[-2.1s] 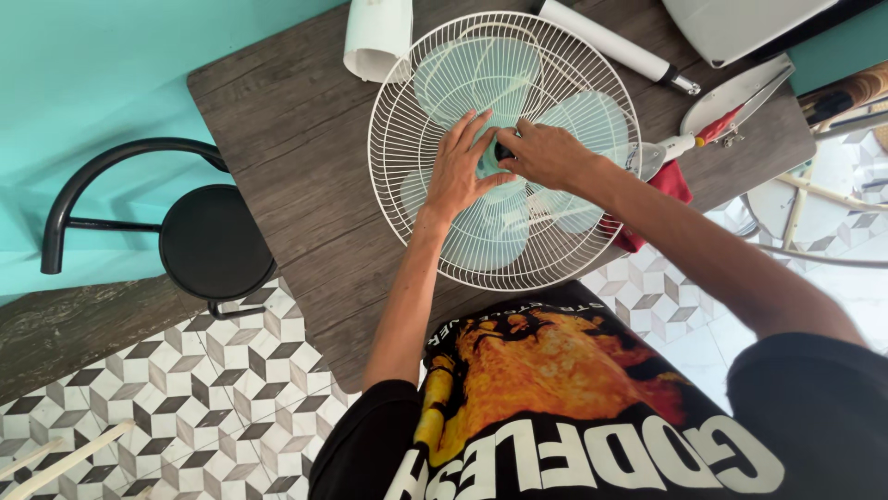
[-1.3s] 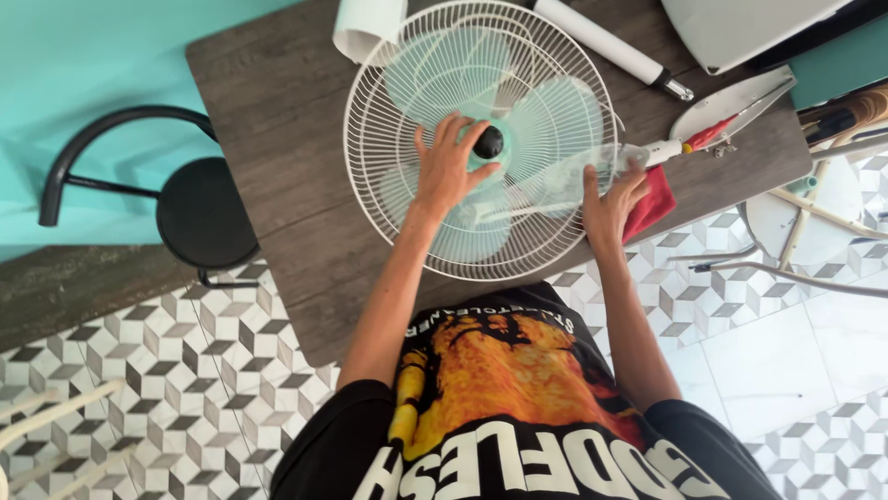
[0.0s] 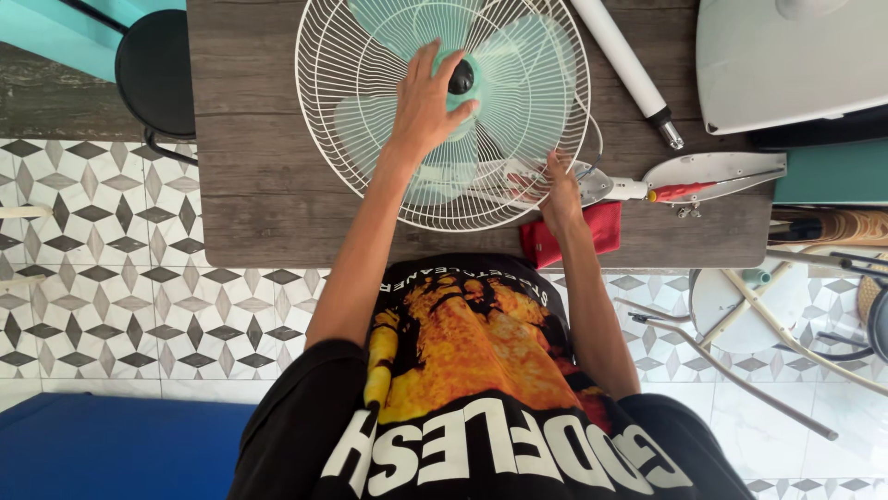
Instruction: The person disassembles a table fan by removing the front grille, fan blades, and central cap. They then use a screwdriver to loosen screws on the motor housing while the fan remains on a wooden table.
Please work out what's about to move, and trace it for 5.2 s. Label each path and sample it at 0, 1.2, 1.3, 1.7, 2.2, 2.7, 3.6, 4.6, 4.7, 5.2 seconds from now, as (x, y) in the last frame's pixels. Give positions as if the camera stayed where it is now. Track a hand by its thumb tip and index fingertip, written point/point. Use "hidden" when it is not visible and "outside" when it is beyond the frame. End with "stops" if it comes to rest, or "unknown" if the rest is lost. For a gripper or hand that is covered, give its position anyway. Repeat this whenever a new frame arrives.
fan head with white wire grille, teal blades and motor: (444, 90) (481, 29) (485, 28) (489, 29) (485, 37) (483, 38) (482, 39) (463, 80) (464, 85) (466, 94)
black fan blade cap: (459, 76) (509, 4) (513, 6) (517, 11) (503, 14) (506, 10) (505, 11) (469, 65) (467, 74) (473, 82)
left hand: (475, 98)/(464, 49) (443, 81)/(432, 59) (446, 75)/(441, 58) (449, 83)/(451, 59) (455, 94)/(452, 68) (443, 87)/(444, 68) outside (330, 90)/(320, 75) (332, 92)/(324, 76) (404, 110)/(388, 63)
right hand: (554, 153)/(543, 145) (566, 114)/(551, 109) (568, 113)/(553, 107) (567, 117)/(554, 113) (571, 116)/(556, 112) (566, 114)/(552, 116) (488, 23)/(510, 3) (464, 101)/(465, 46) (466, 109)/(463, 55) (468, 117)/(467, 58)

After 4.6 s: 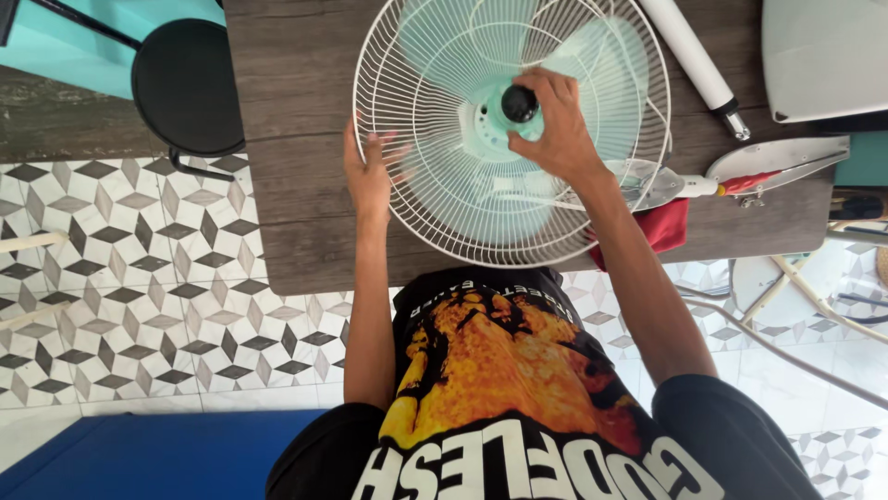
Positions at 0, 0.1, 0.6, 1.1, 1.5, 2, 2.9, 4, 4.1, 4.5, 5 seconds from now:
fan head with white wire grille, teal blades and motor: (511, 115) (511, 121) (517, 133) (515, 135) (518, 134) (517, 123) (518, 127) (530, 104) (534, 101) (548, 102) (532, 78)
black fan blade cap: (519, 103) (517, 112) (524, 120) (517, 125) (523, 120) (514, 114) (523, 114) (563, 79) (568, 80) (581, 87) (565, 58)
left hand: (369, 132)/(354, 113) (371, 134)/(359, 114) (451, 152)/(437, 109) (488, 153)/(502, 91) (501, 165)/(508, 91) (505, 160)/(499, 89) (504, 155)/(500, 85) (420, 138)/(391, 106) (427, 125)/(398, 93) (408, 117)/(420, 100) (457, 139)/(444, 115)
right hand: (512, 138)/(516, 85) (516, 147)/(514, 93) (518, 155)/(519, 97) (511, 159)/(514, 105) (520, 145)/(532, 87) (508, 121)/(513, 80) (519, 121)/(539, 84) (650, 133)/(675, 111) (619, 152)/(640, 121) (530, 211)/(524, 168) (533, 175)/(535, 132)

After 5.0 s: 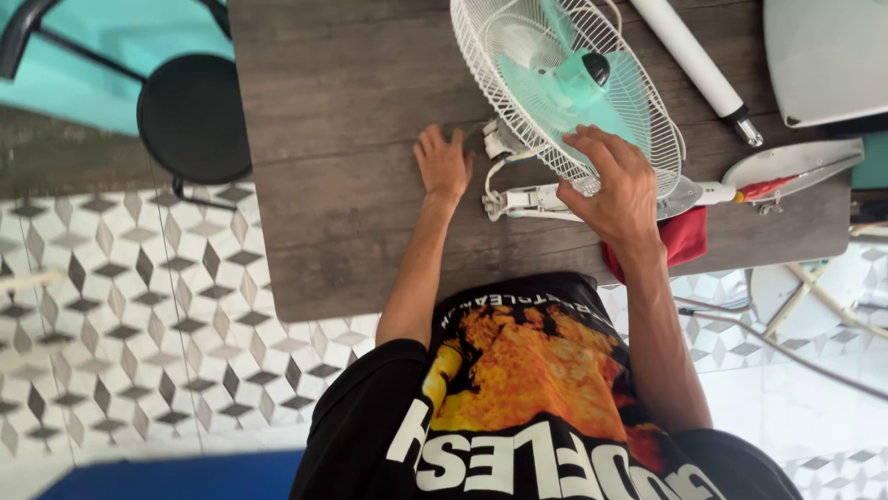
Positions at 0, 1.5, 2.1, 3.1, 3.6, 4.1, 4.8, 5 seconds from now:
fan head with white wire grille, teal blades and motor: (562, 89) (591, 6) outside outside (536, 26) (527, 43) (535, 46) (532, 50)
left hand: (472, 156)/(458, 134) (511, 121)/(500, 63) (487, 113)/(461, 57) (500, 84)/(467, 46) (534, 53)/(513, 7) (562, 40)/outside (572, 71)/(537, 0) (539, 40)/(535, 7)
right hand: (565, 184)/(567, 140) (645, 111)/(674, 68) outside outside outside (658, 13)/(625, 28) (597, 52)/outside (549, 61)/outside

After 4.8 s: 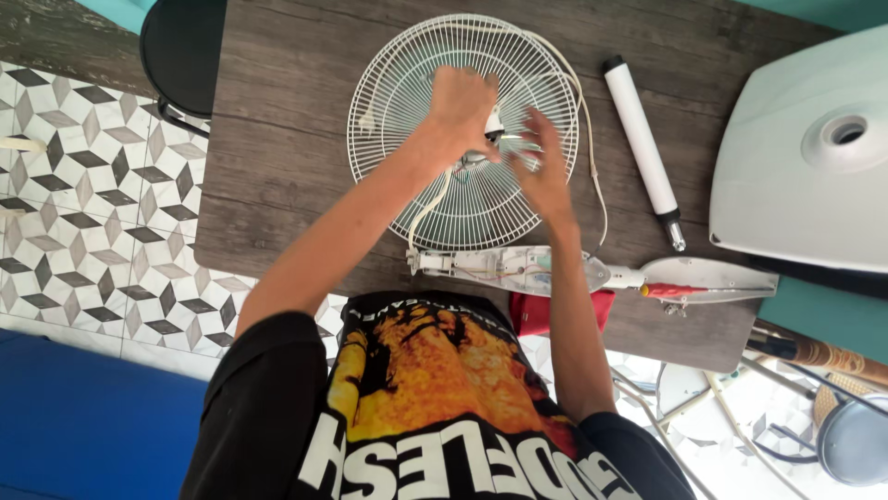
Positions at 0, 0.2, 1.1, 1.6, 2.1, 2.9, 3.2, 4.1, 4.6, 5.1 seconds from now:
fan head with white wire grille, teal blades and motor: (463, 132) (457, 136) (439, 144) (448, 146) (468, 142) (472, 141) (464, 139) (456, 144) stops
red and yellow screwdriver: (673, 290) (673, 290) (673, 290) (673, 290) (673, 290) (643, 318) (662, 299) (683, 204) (653, 165) (649, 162)
left hand: (489, 165)/(474, 96) (469, 129)/(472, 100) (452, 107)/(459, 93) (466, 117)/(465, 123) (467, 106)/(464, 96) (467, 112)/(466, 97) (472, 110)/(476, 108) (492, 143)/(474, 120) stops
right hand: (514, 156)/(536, 114) (463, 152)/(493, 109) (472, 139)/(475, 106) (524, 182)/(532, 166) (586, 308)/(593, 307) (627, 333)/(627, 330) (659, 342)/(660, 332) (756, 227)/(756, 192) (706, 173)/(713, 146) (700, 168)/(706, 143)

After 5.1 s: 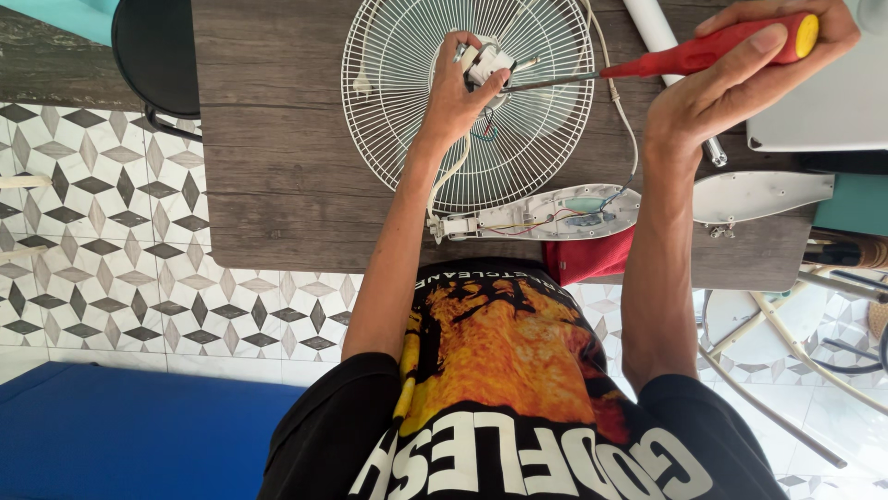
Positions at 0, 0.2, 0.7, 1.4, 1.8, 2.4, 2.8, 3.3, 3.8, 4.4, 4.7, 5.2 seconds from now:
fan head with white wire grille, teal blades and motor: (468, 87) (468, 86) (470, 88) (465, 84) (465, 79) (464, 82) (462, 78) (451, 68) (454, 60) stops
red and yellow screwdriver: (703, 53) (705, 51) (706, 51) (584, 22) (549, 29) (559, 12) (553, 9) outside outside outside outside outside
left hand: (509, 73)/(481, 48) (509, 73)/(482, 48) (511, 73)/(483, 48) (511, 71)/(482, 46) (513, 68)/(490, 45) (509, 67)/(486, 42) (507, 64)/(487, 39) (502, 54)/(482, 25) (502, 58)/(487, 29) (504, 64)/(492, 35) stops
right hand: (775, 45)/(778, 11) (776, 41)/(783, 6) (775, 37)/(780, 5) (593, 13)/outside outside outside outside outside outside outside outside outside

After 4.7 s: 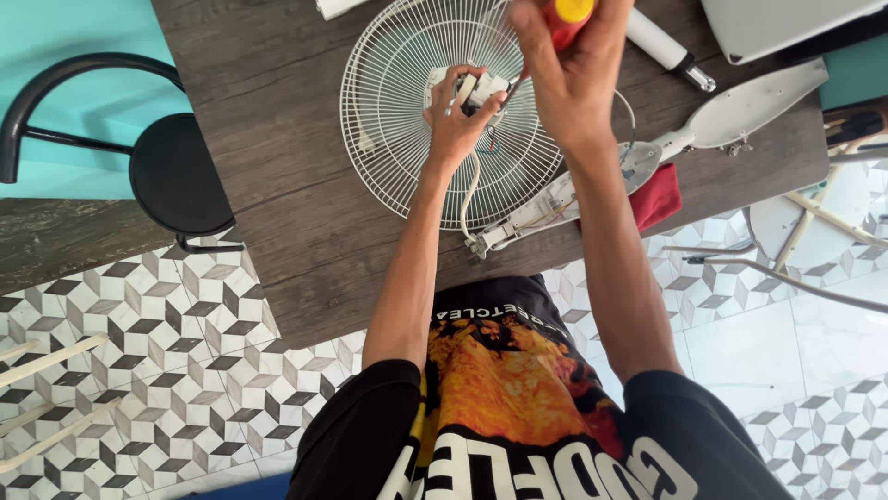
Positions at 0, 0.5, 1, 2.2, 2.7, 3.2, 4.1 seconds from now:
red and yellow screwdriver: (558, 31) (570, 26) (576, 20) (536, 35) (528, 52) (527, 41) (514, 78)
left hand: (504, 102)/(484, 79) (505, 97)/(482, 75) (502, 96)/(482, 77) (491, 99)/(475, 79) (483, 139)/(463, 116) (496, 142)/(482, 73) (497, 123)/(467, 83)
right hand: (530, 15)/outside (537, 10)/outside outside (502, 24)/(526, 24) (494, 56)/(520, 26) (495, 50)/(515, 33) (506, 17)/(506, 47)

